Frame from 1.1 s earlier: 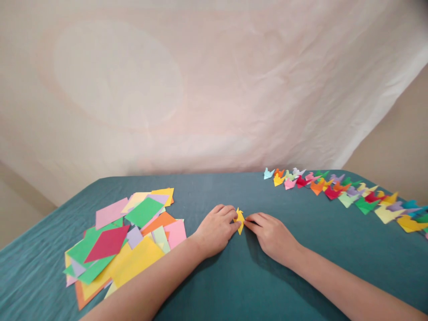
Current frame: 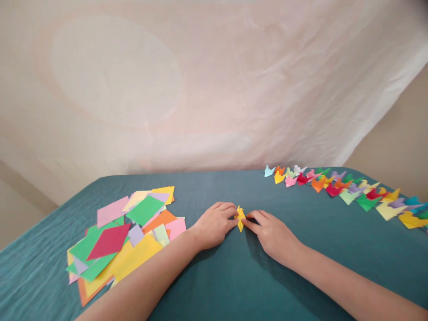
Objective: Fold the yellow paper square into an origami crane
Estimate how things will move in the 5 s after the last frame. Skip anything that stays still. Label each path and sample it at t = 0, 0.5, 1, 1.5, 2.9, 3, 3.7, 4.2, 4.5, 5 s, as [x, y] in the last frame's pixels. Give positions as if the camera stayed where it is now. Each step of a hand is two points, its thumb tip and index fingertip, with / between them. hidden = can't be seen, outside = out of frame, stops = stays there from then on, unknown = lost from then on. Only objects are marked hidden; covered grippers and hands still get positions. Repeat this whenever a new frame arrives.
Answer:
yellow folded origami paper: [241, 218] [240, 219] [240, 220] [240, 219] [240, 219] [241, 219] [238, 209] [247, 211] stops
left hand: [234, 226]/[241, 224] [231, 225]/[240, 224] [229, 225]/[239, 225] [232, 226]/[240, 224] [239, 222]/[243, 211] [241, 220]/[243, 207] [239, 210]/[233, 204] [249, 218]/[242, 209] stops
right hand: [254, 228]/[243, 224] [251, 225]/[241, 218] [244, 219]/[241, 218] [253, 220]/[240, 212] [246, 220]/[241, 217] [248, 218]/[242, 216] [254, 215]/[249, 217] [252, 218]/[253, 222] [252, 220]/[255, 226] [252, 220]/[252, 224]

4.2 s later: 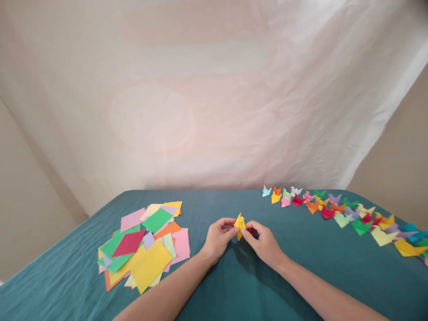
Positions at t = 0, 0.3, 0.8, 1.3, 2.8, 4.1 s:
yellow folded origami paper: [239, 225] [240, 227] [241, 227] [243, 231] [239, 233] [239, 233]
left hand: [240, 230]/[237, 223] [241, 230]/[238, 224] [239, 229]/[237, 224] [237, 236]/[241, 226] [238, 239]/[238, 240] [238, 237]/[240, 226]
right hand: [243, 230]/[244, 235] [243, 232]/[246, 239] [242, 232]/[243, 236] [246, 235]/[243, 236] [244, 239]/[242, 242] [243, 236]/[243, 240]

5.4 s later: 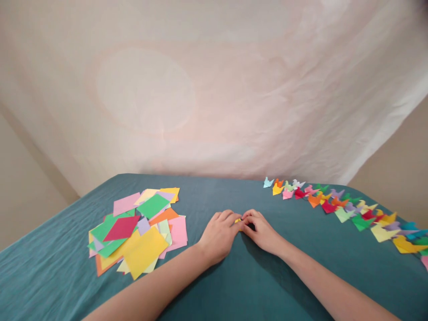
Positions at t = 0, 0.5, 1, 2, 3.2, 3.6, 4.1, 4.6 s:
left hand: [237, 232]/[246, 225] [237, 242]/[244, 225] [240, 246]/[243, 226] [236, 229]/[240, 213] [236, 223]/[239, 215] [236, 234]/[244, 229] stops

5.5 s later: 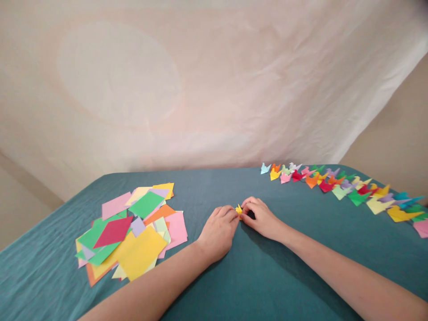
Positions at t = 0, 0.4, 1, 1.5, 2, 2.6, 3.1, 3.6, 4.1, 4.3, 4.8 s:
right hand: [242, 215]/[243, 217] [242, 216]/[244, 216] [250, 219]/[240, 220] [246, 222]/[241, 224] [248, 220]/[240, 223] [248, 223]/[242, 223] [249, 222]/[242, 223] [245, 220]/[239, 219] [246, 218]/[236, 216] [247, 215]/[240, 215] [250, 214]/[239, 212]

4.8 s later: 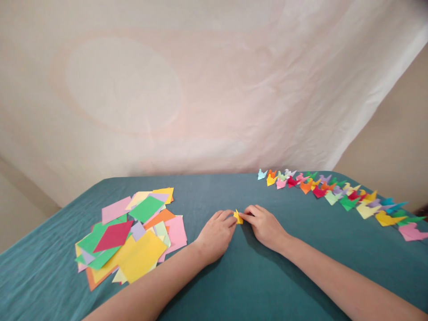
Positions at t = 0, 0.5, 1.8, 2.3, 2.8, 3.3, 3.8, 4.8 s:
left hand: [235, 231]/[241, 225] [234, 230]/[238, 224] [235, 232]/[239, 225] [234, 232]/[239, 225] [233, 231]/[240, 224] [233, 230]/[237, 224] [232, 230]/[236, 224] [232, 228]/[234, 214]
right hand: [248, 219]/[238, 217] [242, 226]/[241, 228] [247, 224]/[239, 224] [246, 222]/[240, 222] [245, 220]/[238, 220] [248, 225]/[238, 225] [251, 221]/[240, 226] [239, 224]/[239, 222]

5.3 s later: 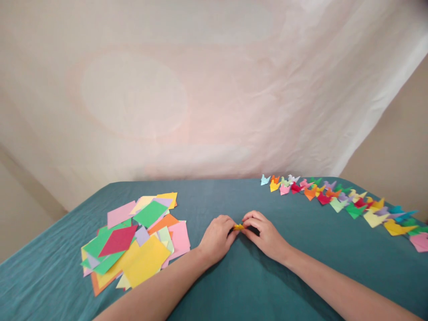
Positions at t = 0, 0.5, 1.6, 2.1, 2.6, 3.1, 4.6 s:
left hand: [237, 232]/[238, 232] [236, 233]/[235, 234] [239, 233]/[238, 235] [239, 228]/[237, 232] [236, 225]/[236, 222] [236, 230]/[235, 223] [237, 232]/[239, 234]

